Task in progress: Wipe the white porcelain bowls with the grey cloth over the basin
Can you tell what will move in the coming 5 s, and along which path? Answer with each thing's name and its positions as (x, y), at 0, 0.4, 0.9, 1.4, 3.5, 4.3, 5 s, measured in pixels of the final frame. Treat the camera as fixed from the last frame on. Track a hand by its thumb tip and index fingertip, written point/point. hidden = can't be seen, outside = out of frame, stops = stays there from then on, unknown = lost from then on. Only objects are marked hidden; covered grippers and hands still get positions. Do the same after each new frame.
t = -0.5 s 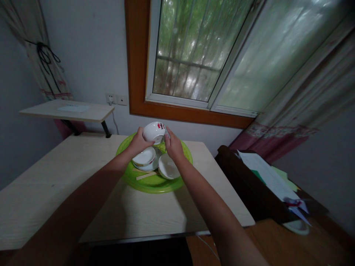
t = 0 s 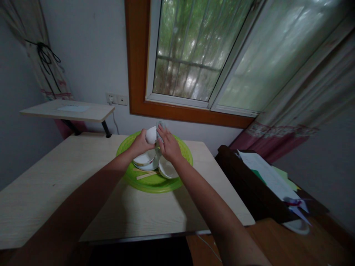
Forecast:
grey cloth: (161, 129) (160, 128) (159, 130) (165, 133) (170, 136) (155, 133) (159, 132)
right hand: (159, 140)/(156, 129) (159, 139)/(156, 129) (158, 141)/(154, 130) (164, 136)/(163, 124) (161, 139)/(166, 126) (160, 145)/(150, 134) (161, 144)/(155, 130)

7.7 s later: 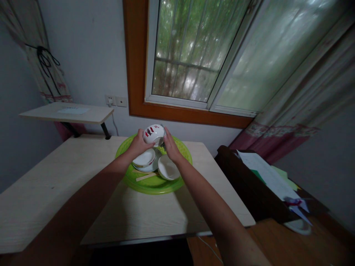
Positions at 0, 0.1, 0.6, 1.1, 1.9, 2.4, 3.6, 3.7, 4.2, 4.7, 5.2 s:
grey cloth: (164, 140) (164, 134) (155, 130) (164, 134) (157, 134) (160, 137) (161, 137) (165, 138) (159, 133) (167, 137) (172, 140)
right hand: (165, 137)/(164, 126) (162, 139)/(163, 127) (154, 144)/(150, 133) (164, 137)/(164, 127) (159, 140)/(156, 130) (161, 142)/(159, 131) (162, 146)/(160, 132) (163, 144)/(165, 130) (158, 152)/(153, 138) (161, 146)/(168, 129) (163, 145)/(171, 130)

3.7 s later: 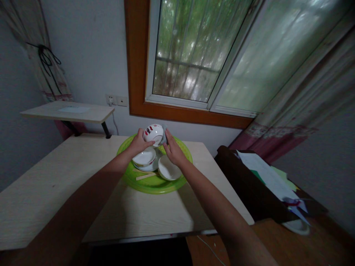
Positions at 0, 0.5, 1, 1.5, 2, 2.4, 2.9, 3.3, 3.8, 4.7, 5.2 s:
grey cloth: (165, 137) (160, 132) (167, 136) (172, 139) (166, 138) (157, 134) (167, 137) (158, 136) (161, 135) (159, 136) (168, 138)
left hand: (154, 142)/(146, 135) (155, 147)/(150, 138) (157, 147)/(151, 137) (156, 146)/(151, 133) (156, 148)/(152, 138) (154, 148)/(151, 138) (155, 148)/(152, 139) (154, 148)/(152, 140) (155, 146)/(150, 137) stops
right hand: (163, 144)/(165, 130) (158, 151)/(153, 137) (161, 145)/(168, 128) (163, 144)/(171, 130) (163, 146)/(165, 130) (158, 153)/(151, 140) (166, 141)/(166, 130) (160, 149)/(154, 136) (162, 145)/(160, 132) (160, 147)/(156, 134) (167, 139)/(167, 130)

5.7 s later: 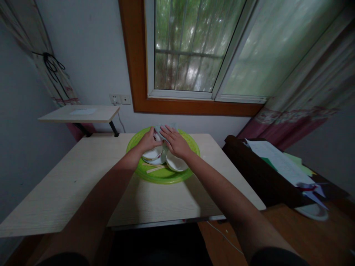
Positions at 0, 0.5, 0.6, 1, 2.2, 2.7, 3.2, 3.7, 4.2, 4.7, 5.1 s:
white porcelain bowl with red and black pattern: (158, 137) (161, 132) (159, 132) (159, 128) (163, 129) (163, 134) (159, 134) stops
grey cloth: (169, 129) (171, 129) (166, 130) (170, 130) (176, 133) (173, 134) (166, 128) (174, 132) (166, 129) (170, 131) (166, 130)
left hand: (163, 142)/(157, 134) (162, 139)/(155, 133) (162, 140)/(155, 133) (159, 134)/(150, 130) (161, 137)/(153, 131) (162, 140)/(159, 128) (163, 141)/(157, 133) stops
right hand: (165, 142)/(159, 132) (171, 135)/(170, 124) (168, 140)/(163, 128) (170, 137)/(168, 125) (170, 135)/(173, 122) (169, 138)/(172, 124) (168, 142)/(163, 129) (173, 134)/(171, 125) (168, 141)/(164, 127) (166, 142)/(169, 125) (171, 144)/(166, 127)

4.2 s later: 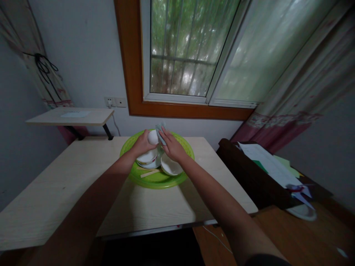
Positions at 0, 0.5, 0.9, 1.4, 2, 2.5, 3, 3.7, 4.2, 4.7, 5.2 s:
grey cloth: (160, 132) (165, 134) (161, 134) (165, 134) (168, 135) (158, 131) (166, 139) (164, 134) (173, 137) (171, 136) (158, 130)
right hand: (163, 144)/(159, 131) (161, 145)/(164, 129) (165, 147)/(161, 130) (168, 144)/(164, 128) (165, 147)/(167, 128) (164, 149)/(155, 135) (165, 149)/(166, 130) (165, 146)/(164, 128) (161, 144)/(166, 129) (163, 143)/(169, 126) (165, 145)/(157, 133)

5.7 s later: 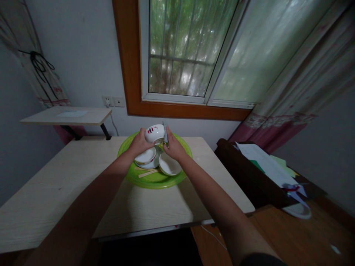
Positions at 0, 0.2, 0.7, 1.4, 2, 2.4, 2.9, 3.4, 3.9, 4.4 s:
white porcelain bowl with red and black pattern: (155, 134) (153, 132) (149, 136) (149, 129) (155, 133) (157, 132) (157, 135) (151, 136) (154, 132) (148, 132)
grey cloth: (166, 133) (165, 134) (154, 131) (157, 132) (167, 133) (170, 137) (169, 135) (160, 131) (167, 135) (156, 129)
right hand: (164, 145)/(166, 126) (164, 146)/(166, 127) (160, 149)/(151, 136) (159, 144)/(157, 130) (161, 141)/(165, 126) (162, 140)/(168, 129) (162, 141)/(166, 128) (160, 149)/(151, 136) (162, 144)/(166, 126) (163, 148)/(155, 133)

